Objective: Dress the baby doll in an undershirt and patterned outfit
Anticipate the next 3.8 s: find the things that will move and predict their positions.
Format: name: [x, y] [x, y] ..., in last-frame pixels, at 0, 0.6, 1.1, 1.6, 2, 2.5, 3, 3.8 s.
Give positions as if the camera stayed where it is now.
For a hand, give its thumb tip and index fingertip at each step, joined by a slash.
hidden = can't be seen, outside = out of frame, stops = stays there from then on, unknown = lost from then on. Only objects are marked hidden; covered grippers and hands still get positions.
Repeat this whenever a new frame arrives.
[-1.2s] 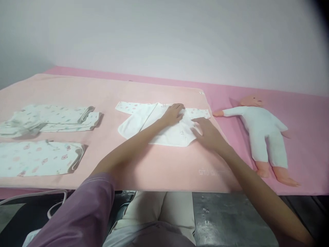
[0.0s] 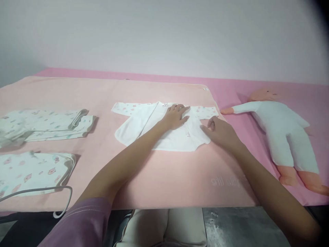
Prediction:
left hand: [188, 117]/[189, 108] [187, 115]/[186, 108] [189, 109]/[187, 108] [189, 106]/[189, 104] [197, 116]/[198, 108] [197, 116]/[196, 107] [199, 117]/[200, 109] [199, 117]/[199, 110]
right hand: [202, 127]/[210, 128] [204, 128]/[209, 127] [188, 146]/[180, 129] [193, 141]/[180, 130] [197, 133]/[186, 126] [191, 143]/[185, 125] [208, 121]/[208, 113] [215, 116]/[216, 111]

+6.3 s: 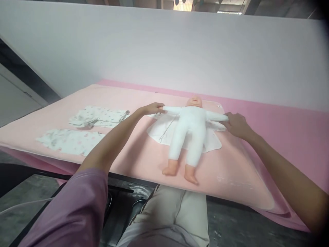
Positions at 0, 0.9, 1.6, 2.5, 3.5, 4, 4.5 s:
white baby shirt with pink print: [185, 132] [176, 129] [175, 130] [182, 131] [185, 132] [181, 131] [182, 132]
baby doll with white cloth body: [191, 127] [190, 130] [191, 130] [192, 128] [185, 125] stops
left hand: [168, 114]/[165, 113] [172, 115]/[170, 114] [164, 110]/[163, 111] [171, 112]/[172, 115] [173, 113]/[173, 114] [174, 111]/[171, 109] [210, 121]/[211, 118]
right hand: [221, 120]/[223, 121] [172, 113]/[170, 110] [179, 112]/[180, 114] [207, 127]/[207, 116] [197, 115]/[197, 110] [197, 130]/[199, 130] [198, 127]/[200, 127]

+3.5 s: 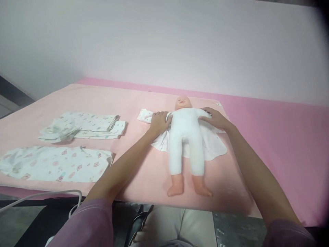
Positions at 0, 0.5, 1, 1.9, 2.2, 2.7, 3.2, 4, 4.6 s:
white baby shirt with pink print: [185, 136] [181, 135] [181, 135] [180, 133] [180, 134] [181, 134] [182, 134] [179, 129] [180, 128]
left hand: [171, 116]/[170, 116] [172, 114]/[168, 111] [213, 124]/[213, 119] [205, 122]/[200, 120] [203, 118]/[198, 116] [200, 123]/[201, 115] [199, 116]/[204, 115] [148, 127]/[147, 114] [151, 122]/[146, 113]
right hand: [198, 117]/[198, 111] [199, 134]/[201, 134] [199, 130]/[201, 130] [215, 124]/[218, 128] [216, 125]/[219, 128] [210, 127]/[215, 130] [205, 122]/[208, 125] [210, 132]/[209, 129] [213, 126]/[220, 116]

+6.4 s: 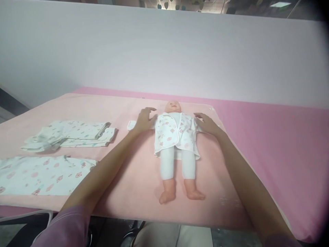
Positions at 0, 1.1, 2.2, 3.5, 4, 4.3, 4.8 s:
left hand: [157, 115]/[156, 112] [140, 121]/[136, 122] [164, 119]/[166, 114] [176, 143]/[177, 129] [167, 137]/[164, 140] [134, 135]/[132, 140] [163, 117]/[163, 117]
right hand: [195, 119]/[193, 116] [214, 127]/[218, 132] [217, 125]/[219, 127] [179, 151]/[187, 144] [189, 141]/[189, 144] [219, 143]/[224, 150] [189, 119]/[191, 114]

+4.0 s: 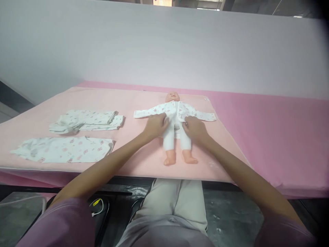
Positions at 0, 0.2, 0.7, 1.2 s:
white baby shirt with pink print: [175, 117] [175, 121] [175, 121] [178, 125]
left hand: [167, 119]/[165, 123] [140, 119]/[138, 124] [163, 105]/[163, 106] [163, 108]/[163, 107]
right hand: [185, 122]/[186, 125] [209, 124]/[214, 130] [186, 107]/[187, 103] [185, 109]/[185, 106]

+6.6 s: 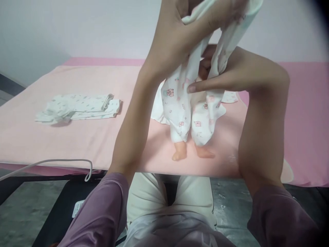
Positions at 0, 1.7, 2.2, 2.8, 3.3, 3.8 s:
white baby pants with pink print: [200, 72] [226, 49] [217, 51] [210, 46] [215, 73] [195, 146]
left hand: outside/[225, 16] outside/[216, 0] outside/[215, 35] outside/[223, 13] [205, 99]/[208, 82] [178, 146]/[174, 132]

